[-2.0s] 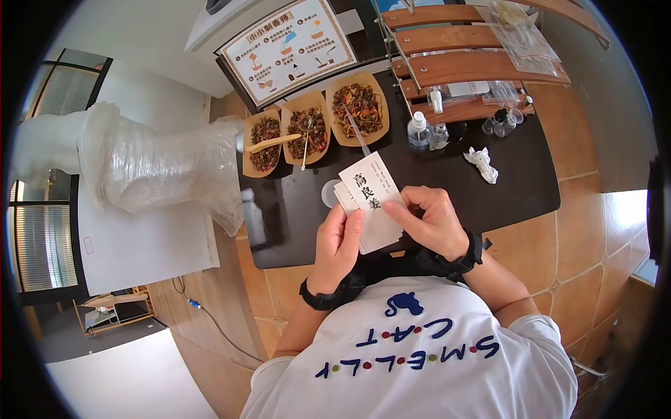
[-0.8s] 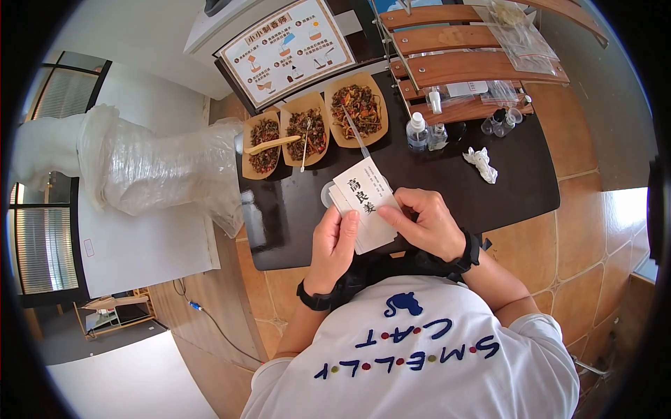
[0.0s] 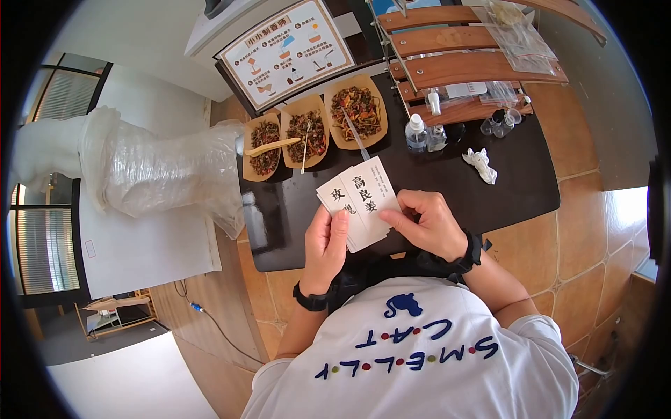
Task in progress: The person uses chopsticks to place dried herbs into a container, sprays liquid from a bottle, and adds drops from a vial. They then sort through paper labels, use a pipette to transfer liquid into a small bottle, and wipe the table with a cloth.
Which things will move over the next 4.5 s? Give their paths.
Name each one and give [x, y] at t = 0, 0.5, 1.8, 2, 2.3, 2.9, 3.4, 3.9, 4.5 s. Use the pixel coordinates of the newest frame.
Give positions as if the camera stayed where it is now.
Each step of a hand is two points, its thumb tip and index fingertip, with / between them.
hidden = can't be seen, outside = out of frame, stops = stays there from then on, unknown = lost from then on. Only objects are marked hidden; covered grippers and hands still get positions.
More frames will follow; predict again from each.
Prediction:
stack of white paper labels: [359, 204] [357, 204] [366, 204] [366, 203] [346, 202] [346, 203] [359, 201] [361, 204] [369, 192]
left hand: [343, 213]/[349, 197] [340, 208]/[351, 196] [356, 216]/[360, 206] [355, 217]/[359, 206] [336, 212]/[339, 195] [335, 213]/[337, 195] [346, 210]/[353, 203] [352, 213]/[358, 202] [362, 218]/[365, 211]
right hand: [383, 215]/[404, 220] [394, 204]/[402, 212] [382, 218]/[394, 219] [383, 217]/[394, 218] [395, 197]/[407, 206] [401, 191]/[405, 198] [391, 204]/[389, 216] [376, 230]/[392, 227] [383, 212]/[386, 217]

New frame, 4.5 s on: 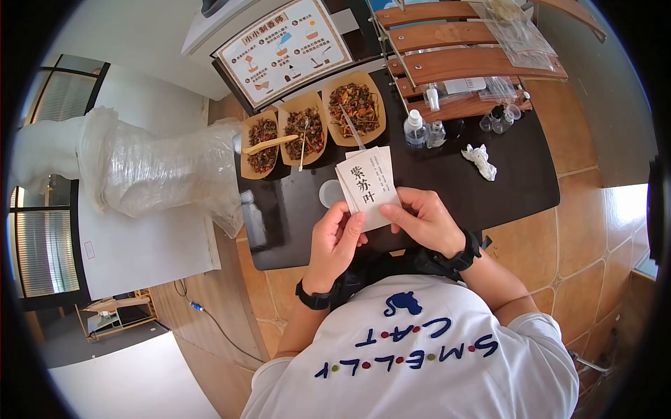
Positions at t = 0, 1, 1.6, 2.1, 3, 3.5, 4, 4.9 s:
stack of white paper labels: [368, 189] [366, 188] [366, 188] [365, 187] [335, 183] [309, 179] [330, 182] [348, 187]
left hand: [361, 215]/[364, 208] [356, 214]/[359, 209] [357, 215]/[358, 209] [356, 215]/[358, 209] [334, 208]/[337, 206] [307, 204]/[313, 202] [325, 208]/[330, 205] [339, 211]/[342, 210]
right hand: [382, 209]/[385, 213] [385, 203]/[398, 209] [385, 202]/[398, 208] [385, 202]/[396, 208] [384, 201]/[395, 207] [386, 199]/[395, 205] [383, 201]/[392, 207] [381, 203]/[388, 210]

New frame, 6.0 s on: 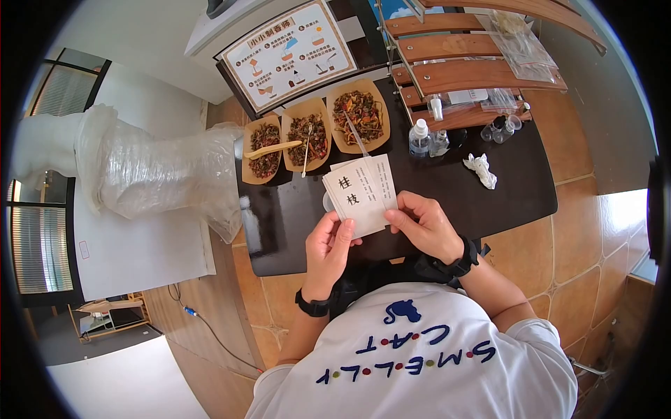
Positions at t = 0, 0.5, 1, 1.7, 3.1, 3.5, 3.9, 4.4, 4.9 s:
stack of white paper labels: [359, 196] [361, 198] [360, 197] [357, 197] [339, 192] [356, 197] stops
left hand: [349, 219]/[354, 212] [351, 221]/[356, 213] [350, 221]/[356, 214] [349, 222]/[355, 216] [329, 215]/[334, 211] [350, 219]/[353, 209] stops

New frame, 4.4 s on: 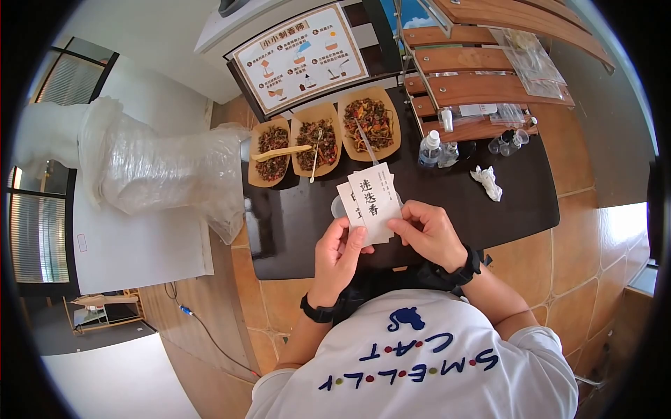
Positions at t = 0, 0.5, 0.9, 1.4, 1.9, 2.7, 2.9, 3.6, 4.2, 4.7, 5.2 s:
stack of white paper labels: [370, 204] [369, 203] [366, 202] [363, 200] [362, 200] [355, 198] [349, 198] [352, 202] [359, 205] stops
left hand: [360, 228]/[364, 220] [360, 227]/[363, 218] [355, 226]/[359, 217] [352, 224]/[354, 218] [351, 223]/[354, 215] [346, 220]/[348, 215] [341, 220]/[344, 213] [342, 223]/[345, 210] [350, 223]/[352, 209] [357, 225]/[359, 207] [353, 225]/[351, 205]
right hand: [390, 223]/[400, 229] [392, 220]/[405, 228] [393, 221]/[405, 228] [395, 220]/[408, 228] [394, 220]/[408, 227] [394, 218]/[408, 226] [394, 218]/[407, 225] [395, 217]/[406, 225] [392, 221]/[392, 228] [382, 229]/[394, 226] [399, 208]/[399, 216]

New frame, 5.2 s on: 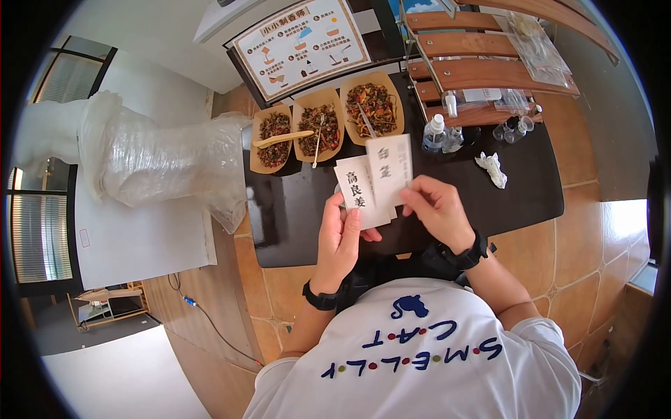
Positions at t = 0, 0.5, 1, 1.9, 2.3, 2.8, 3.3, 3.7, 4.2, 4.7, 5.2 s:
right hand: [403, 192]/[403, 200] [393, 207]/[393, 215] [384, 214]/[400, 213] [401, 199]/[398, 200] [383, 213]/[401, 210] [387, 209]/[400, 209] [419, 177]/[422, 179] [403, 195]/[403, 196] [407, 189]/[407, 191] [394, 205]/[394, 214] [384, 221]/[391, 217]

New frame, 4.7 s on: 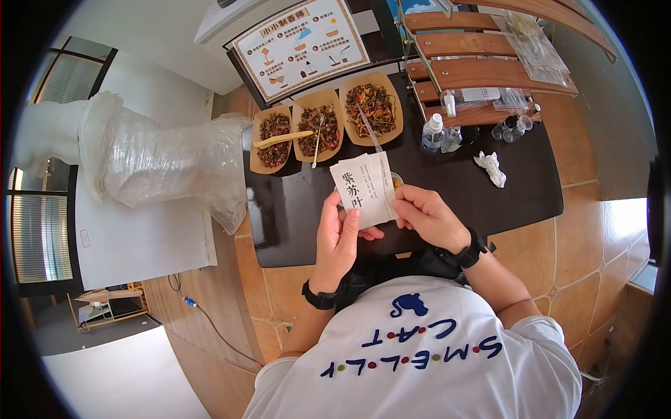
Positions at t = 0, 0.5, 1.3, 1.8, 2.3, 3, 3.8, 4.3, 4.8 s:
right hand: [393, 204]/[393, 213] [383, 221]/[390, 216] [384, 216]/[399, 213] [383, 219]/[399, 214] [382, 217]/[398, 215] [384, 214]/[394, 216] [405, 190]/[402, 187] [399, 195]/[395, 190] [397, 197]/[391, 194]

